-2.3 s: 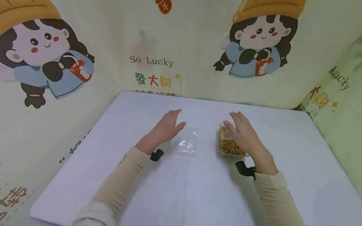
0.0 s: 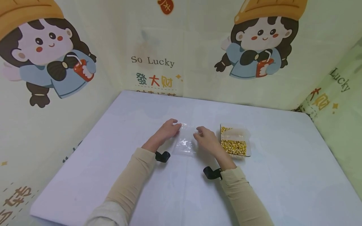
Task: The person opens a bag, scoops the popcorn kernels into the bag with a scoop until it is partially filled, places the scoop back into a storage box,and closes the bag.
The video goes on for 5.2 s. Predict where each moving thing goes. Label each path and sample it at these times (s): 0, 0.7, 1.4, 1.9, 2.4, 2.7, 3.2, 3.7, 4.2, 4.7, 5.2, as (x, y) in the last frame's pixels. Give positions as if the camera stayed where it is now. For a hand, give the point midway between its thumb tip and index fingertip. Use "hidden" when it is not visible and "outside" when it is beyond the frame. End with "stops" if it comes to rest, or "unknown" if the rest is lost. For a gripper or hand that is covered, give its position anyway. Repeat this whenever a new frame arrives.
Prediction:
small clear plastic zip bag: (186, 139) (187, 135) (192, 125) (202, 122) (209, 128) stops
left hand: (178, 123) (185, 129) (195, 122) (199, 125) (198, 129) (202, 125) (208, 129) (206, 128) stops
right hand: (196, 132) (196, 133) (201, 123) (207, 117) (208, 122) (207, 123) (204, 125) (205, 125) (204, 125) (203, 126) (207, 123)

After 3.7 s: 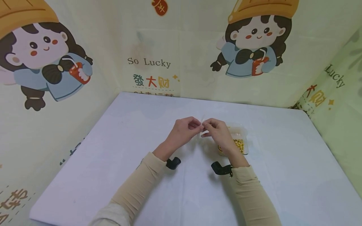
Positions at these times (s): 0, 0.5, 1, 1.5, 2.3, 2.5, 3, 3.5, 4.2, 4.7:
left hand: (202, 128) (203, 129) (201, 129) (201, 129) (204, 126) (204, 125) (206, 124) (207, 124) (203, 125) (197, 121)
right hand: (202, 124) (201, 125) (200, 125) (204, 123) (204, 121) (204, 121) (205, 121) (206, 122) (208, 123) (214, 123)

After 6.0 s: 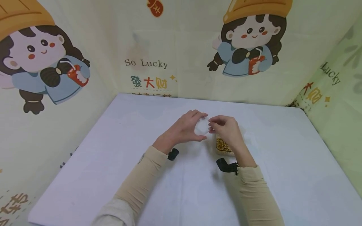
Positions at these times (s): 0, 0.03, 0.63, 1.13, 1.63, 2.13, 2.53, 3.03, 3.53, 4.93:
translucent plastic scoop: (232, 131) (232, 131) (232, 131) (232, 131) (232, 131) (232, 131) (229, 130) (228, 129) (233, 128) (244, 130)
left hand: (207, 127) (207, 127) (207, 132) (208, 133) stops
right hand: (211, 122) (211, 122) (228, 116) (252, 116) (263, 120) (254, 125) (252, 126) (253, 125) (260, 122) (271, 122)

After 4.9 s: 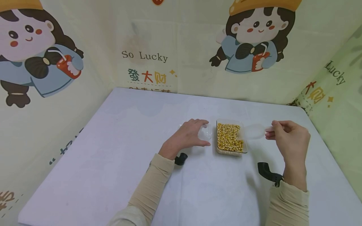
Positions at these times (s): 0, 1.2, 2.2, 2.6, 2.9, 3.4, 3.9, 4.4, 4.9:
translucent plastic scoop: (253, 132) (247, 133) (238, 134) (238, 133) (238, 133) (238, 132) (239, 132) stops
right hand: (276, 122) (265, 126) (252, 128) (254, 128) (256, 127) (260, 127) (262, 127) stops

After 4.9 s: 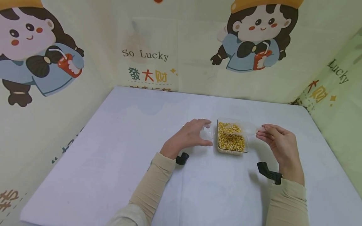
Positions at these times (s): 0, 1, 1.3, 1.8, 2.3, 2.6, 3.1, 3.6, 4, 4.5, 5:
translucent plastic scoop: (241, 129) (228, 128) (224, 129) (224, 129) (235, 126) (240, 126) (247, 127) (251, 128) (253, 127) (254, 127) (248, 128)
right hand: (266, 126) (251, 121) (246, 121) (248, 120) (261, 119) (265, 119) (269, 121) (273, 121) (275, 120) (274, 120) (265, 121)

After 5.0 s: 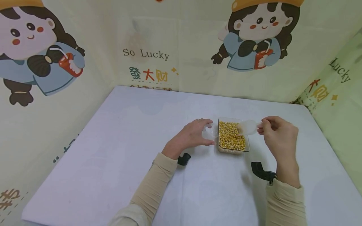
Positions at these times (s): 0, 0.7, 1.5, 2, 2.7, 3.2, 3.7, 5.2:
translucent plastic scoop: (249, 127) (243, 129) (241, 130) stops
right hand: (266, 121) (258, 122) (258, 123) (257, 125) (255, 127) (256, 126) (257, 125) (263, 124)

